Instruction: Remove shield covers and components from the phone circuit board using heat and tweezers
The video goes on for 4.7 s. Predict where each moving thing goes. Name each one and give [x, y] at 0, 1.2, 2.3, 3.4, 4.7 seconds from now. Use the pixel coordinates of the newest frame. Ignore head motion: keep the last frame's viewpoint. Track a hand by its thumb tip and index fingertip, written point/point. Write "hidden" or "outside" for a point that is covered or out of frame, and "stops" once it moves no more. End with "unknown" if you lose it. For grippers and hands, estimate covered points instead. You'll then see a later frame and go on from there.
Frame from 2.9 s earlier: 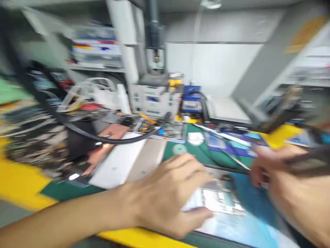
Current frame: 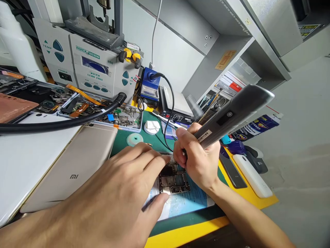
grey electric rotary grinding pen: [224, 122] [224, 119] [222, 120] [218, 117] [221, 117]
left hand: [162, 181]/[166, 171] [162, 182]/[167, 169] [159, 181]/[166, 159] [160, 181]/[166, 160] [163, 183]/[166, 165]
right hand: [175, 129]/[193, 153] [170, 130]/[190, 153] [168, 129]/[183, 151] [166, 130]/[186, 152] [170, 130]/[188, 153]

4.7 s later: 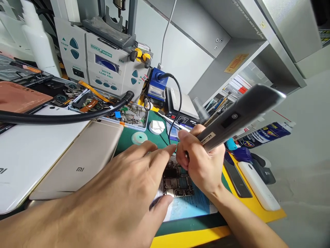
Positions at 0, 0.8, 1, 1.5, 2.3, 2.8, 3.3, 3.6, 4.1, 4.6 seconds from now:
left hand: [165, 184]/[169, 166] [164, 184]/[168, 166] [163, 183]/[166, 171] [163, 184]/[166, 171] [163, 183]/[168, 168] [163, 184]/[167, 171] [164, 186]/[168, 168] [165, 185]/[168, 172] [164, 183]/[167, 170] [164, 185]/[166, 173]

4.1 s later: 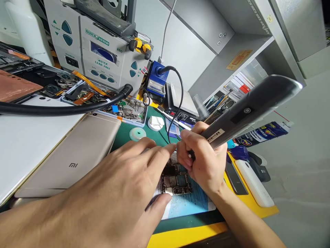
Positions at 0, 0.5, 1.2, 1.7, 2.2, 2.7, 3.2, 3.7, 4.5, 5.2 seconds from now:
grey electric rotary grinding pen: [240, 116] [238, 115] [235, 111] [235, 111] [235, 122] [242, 127] [263, 131] [272, 163] [254, 164] [254, 155]
left hand: [164, 181]/[167, 168] [164, 182]/[166, 170] [163, 183]/[166, 169] [161, 182]/[171, 160] [159, 183]/[178, 166] [157, 187]/[176, 170] [156, 185]/[174, 162] [158, 186]/[176, 167] [162, 189]/[161, 186] [162, 190]/[171, 182]
right hand: [179, 131]/[199, 153] [177, 132]/[197, 151] [178, 129]/[196, 150] [184, 122]/[198, 143] [207, 119]/[214, 134] [208, 126]/[219, 140] [203, 140]/[229, 162] [200, 157]/[230, 182] [186, 154]/[210, 181] [184, 151]/[208, 178]

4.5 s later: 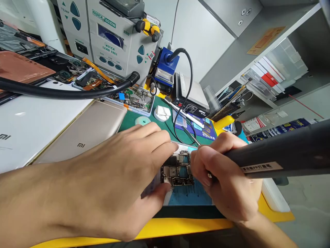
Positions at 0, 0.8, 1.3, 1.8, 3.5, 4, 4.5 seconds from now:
grey electric rotary grinding pen: [276, 156] [276, 145] [279, 156] [283, 147] [297, 138] [296, 141] [293, 141]
left hand: [164, 177]/[163, 173] [164, 177]/[173, 171] [164, 177]/[165, 171] [164, 175]/[165, 171] unknown
right hand: [192, 142]/[216, 172] [190, 139]/[214, 169] [193, 142]/[220, 172] [196, 142]/[218, 170] [204, 140]/[229, 163] stops

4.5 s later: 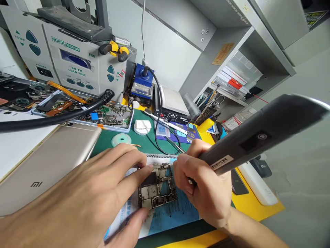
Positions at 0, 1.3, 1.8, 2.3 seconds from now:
right hand: [172, 154]/[198, 174] [174, 154]/[192, 177] stops

